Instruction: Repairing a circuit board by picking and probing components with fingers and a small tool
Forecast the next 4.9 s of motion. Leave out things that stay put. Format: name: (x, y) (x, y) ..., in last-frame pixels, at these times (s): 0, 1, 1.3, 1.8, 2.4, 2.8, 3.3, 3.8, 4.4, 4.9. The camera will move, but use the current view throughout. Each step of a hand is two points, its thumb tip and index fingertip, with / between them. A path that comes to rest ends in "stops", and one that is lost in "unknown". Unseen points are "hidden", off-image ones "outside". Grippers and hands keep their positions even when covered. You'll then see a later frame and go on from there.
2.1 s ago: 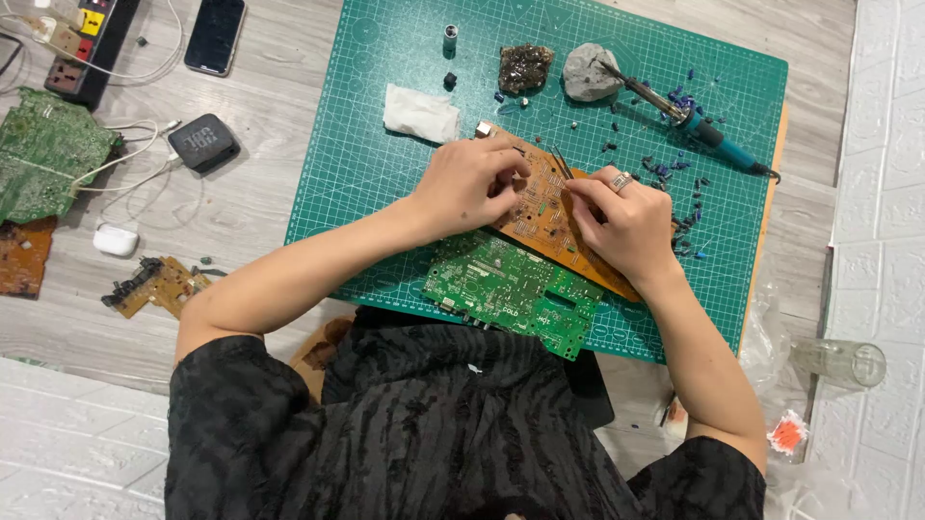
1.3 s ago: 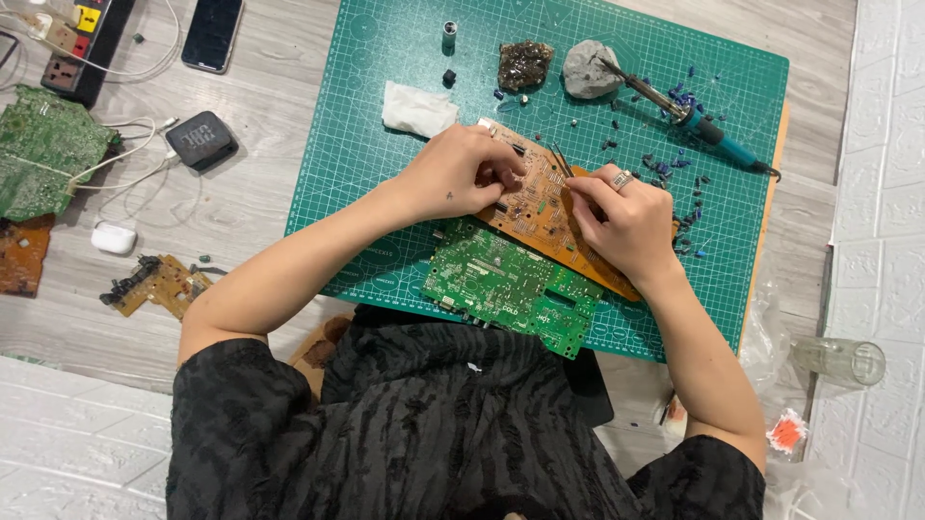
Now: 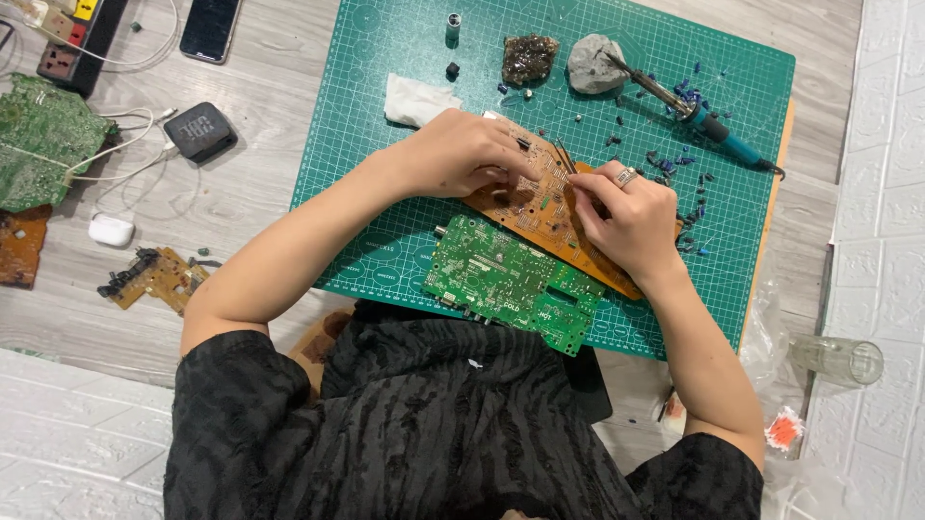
left hand: (502, 173)/(531, 181) (503, 182)/(532, 170) (494, 184)/(532, 163) (498, 185)/(539, 173) (504, 185)/(537, 172) (506, 183)/(532, 166) (506, 174)/(516, 162) (516, 181)/(529, 171) (499, 182)/(523, 173) (500, 183)/(535, 178)

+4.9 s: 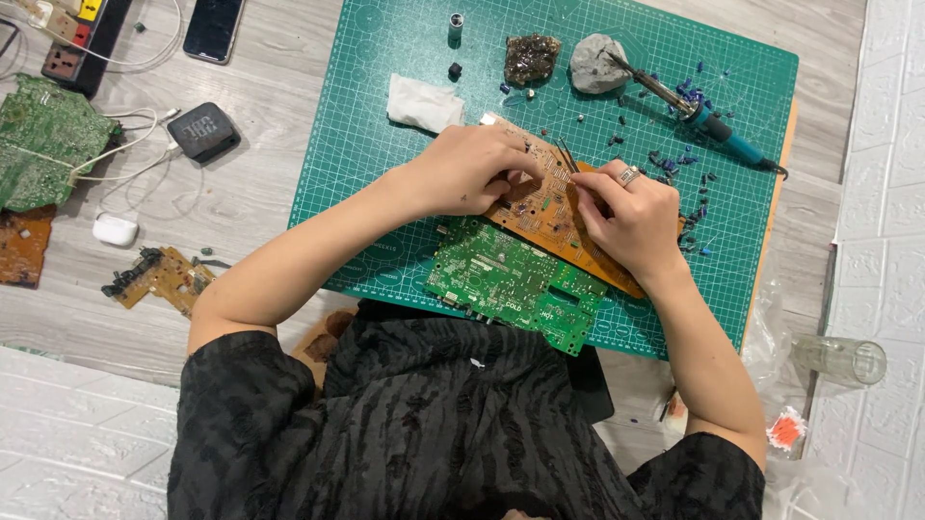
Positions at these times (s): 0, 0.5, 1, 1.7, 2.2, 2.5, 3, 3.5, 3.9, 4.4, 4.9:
left hand: (502, 183)/(537, 178) (516, 176)/(534, 161) (508, 173)/(519, 161) (508, 183)/(518, 174) (509, 176)/(532, 170) (511, 172)/(538, 172) (513, 176)/(549, 169) (510, 174)/(541, 158) (506, 167)/(524, 160) (514, 170)/(532, 150) (516, 171)/(528, 159)

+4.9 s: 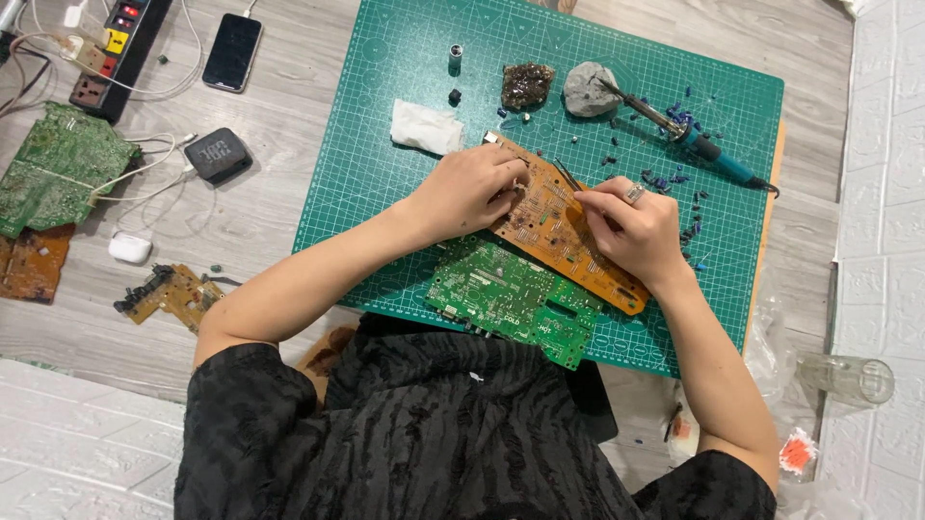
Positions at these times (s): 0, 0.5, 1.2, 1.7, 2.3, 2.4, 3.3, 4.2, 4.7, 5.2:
thin metal tweezers: (569, 181) (571, 180) (571, 182) (571, 182) (576, 175) (575, 175) (557, 194) stops
left hand: (512, 189)/(523, 178) (513, 190)/(522, 181) (513, 190)/(525, 179) (512, 189)/(522, 179) (512, 190)/(523, 179) (511, 190)/(522, 179) (500, 198)/(502, 201) (498, 198)/(493, 185) (500, 196)/(498, 190) (503, 198)/(501, 197)

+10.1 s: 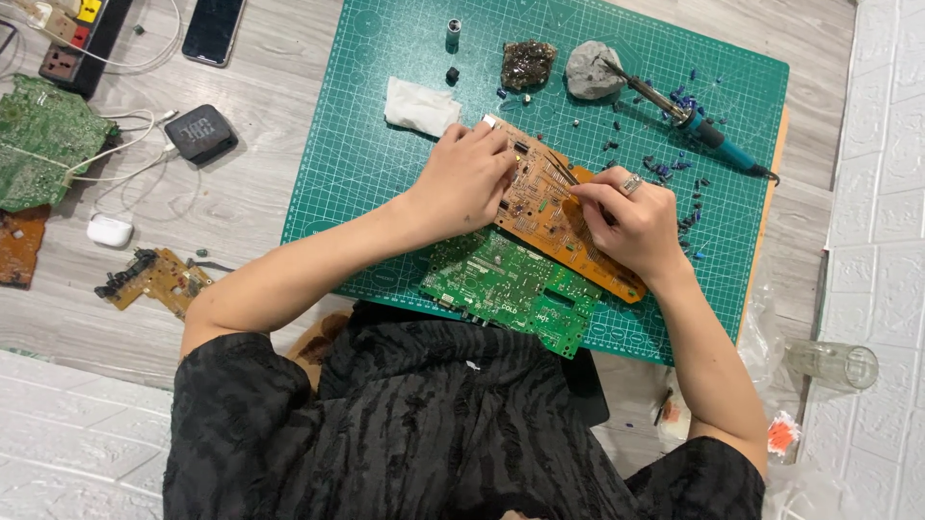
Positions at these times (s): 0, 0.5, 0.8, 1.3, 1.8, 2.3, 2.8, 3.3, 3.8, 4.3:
left hand: (503, 175)/(502, 187) (505, 175)/(500, 175) (505, 180)/(496, 179) (505, 187)/(495, 181) (506, 174)/(511, 169) (505, 185)/(508, 176) (504, 181)/(511, 172) (502, 176)/(513, 170) (504, 184)/(521, 175) (502, 191)/(513, 188)

